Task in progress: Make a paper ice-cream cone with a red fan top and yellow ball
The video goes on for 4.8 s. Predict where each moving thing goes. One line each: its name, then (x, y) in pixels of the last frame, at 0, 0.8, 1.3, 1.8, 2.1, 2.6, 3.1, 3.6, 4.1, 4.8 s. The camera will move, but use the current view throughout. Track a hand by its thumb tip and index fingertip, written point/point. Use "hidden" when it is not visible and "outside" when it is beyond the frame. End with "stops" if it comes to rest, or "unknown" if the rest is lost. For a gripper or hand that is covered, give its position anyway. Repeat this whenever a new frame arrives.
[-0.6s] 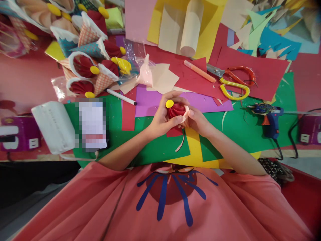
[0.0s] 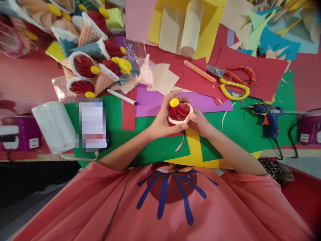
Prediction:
paper ice-cream cone with red fan top and yellow ball: (181, 113) (181, 113) (181, 113) (181, 113) (182, 107) (184, 106) stops
left hand: (187, 132)/(184, 92) (186, 132)/(184, 93) (185, 132)/(185, 95) (184, 127)/(185, 94) (180, 120)/(173, 87) (181, 114)/(180, 109) (174, 107)/(176, 107) (177, 109)/(176, 103) (178, 111)/(177, 108) (176, 110)/(173, 108)

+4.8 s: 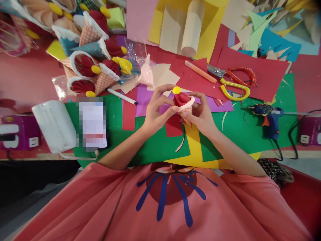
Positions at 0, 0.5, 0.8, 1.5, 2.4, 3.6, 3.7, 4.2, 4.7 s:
left hand: (176, 110)/(174, 108) (177, 109)/(176, 106) (177, 110)/(177, 107) (178, 111)/(179, 111) (179, 114)/(180, 108) (176, 109)/(175, 108) (177, 112)/(176, 109) (176, 114)/(174, 103) (176, 108)/(175, 106)
right hand: (179, 113)/(187, 97) (177, 115)/(185, 96) (177, 116)/(185, 97) (177, 117)/(180, 97) (177, 116)/(182, 94) (176, 119)/(180, 93) (176, 118)/(180, 95) (179, 115)/(183, 90) (178, 115)/(186, 91)

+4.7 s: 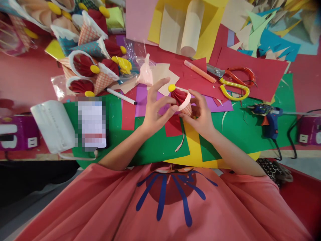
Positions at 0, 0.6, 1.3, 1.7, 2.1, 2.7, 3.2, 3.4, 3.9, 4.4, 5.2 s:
left hand: (176, 108)/(175, 106) (174, 106)/(174, 102) (173, 106)/(174, 103) (175, 109)/(177, 108) (180, 112)/(178, 107) (176, 109)/(177, 105) (177, 111)/(177, 104) (177, 110)/(175, 107) (176, 107)/(173, 100) (175, 116)/(182, 100) (170, 109)/(168, 82)

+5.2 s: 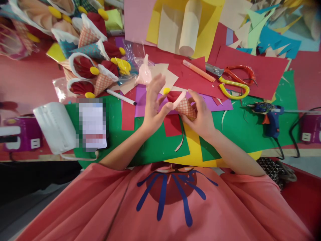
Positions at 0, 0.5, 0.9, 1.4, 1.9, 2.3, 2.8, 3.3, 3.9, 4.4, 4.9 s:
paper ice-cream cone with red fan top and yellow ball: (180, 102) (177, 103) (181, 110) (181, 110) (179, 113) (180, 110) (180, 110) (179, 110) (178, 109) (177, 107) (180, 110)
left hand: (169, 108)/(166, 81) (173, 106)/(171, 83) (178, 117)/(180, 91) (177, 111)/(178, 87) (178, 109)/(178, 88) (177, 108)/(177, 87) (179, 108)/(178, 90) (179, 106)/(179, 92) (177, 103)/(176, 90) (174, 102)/(174, 89) (180, 105)/(178, 94)
right hand: (180, 113)/(185, 90) (178, 114)/(183, 92) (182, 106)/(178, 108) (181, 108)/(172, 109) (175, 114)/(172, 115) (179, 109)/(176, 115) (177, 109)/(176, 116) (176, 109)/(177, 116) (176, 110)/(175, 114) (175, 112)/(177, 108) (179, 106)/(182, 110)

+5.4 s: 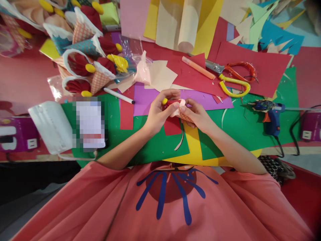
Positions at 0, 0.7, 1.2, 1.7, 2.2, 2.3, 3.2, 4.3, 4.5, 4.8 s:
right hand: (177, 105)/(181, 109) (176, 108)/(179, 108) (175, 110)/(179, 108) (175, 111)/(175, 108) (177, 106)/(179, 110) stops

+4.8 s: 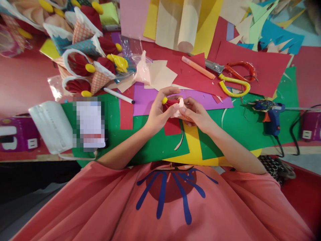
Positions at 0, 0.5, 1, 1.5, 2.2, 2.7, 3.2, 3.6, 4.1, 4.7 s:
left hand: (178, 107)/(178, 91) (176, 105)/(176, 89) (170, 101)/(171, 85) (177, 107)/(178, 89) (177, 106)/(178, 90) (171, 103)/(171, 85) (175, 105)/(175, 87) (177, 106)/(178, 88) (177, 105)/(178, 88) (173, 103)/(174, 87)
right hand: (177, 106)/(181, 107) (177, 107)/(181, 107) (174, 114)/(178, 106) (179, 105)/(175, 114) (178, 106)/(175, 115) (174, 110)/(174, 111) (176, 105)/(177, 109) (177, 104)/(175, 113) (177, 105)/(176, 112) (175, 107)/(174, 111)

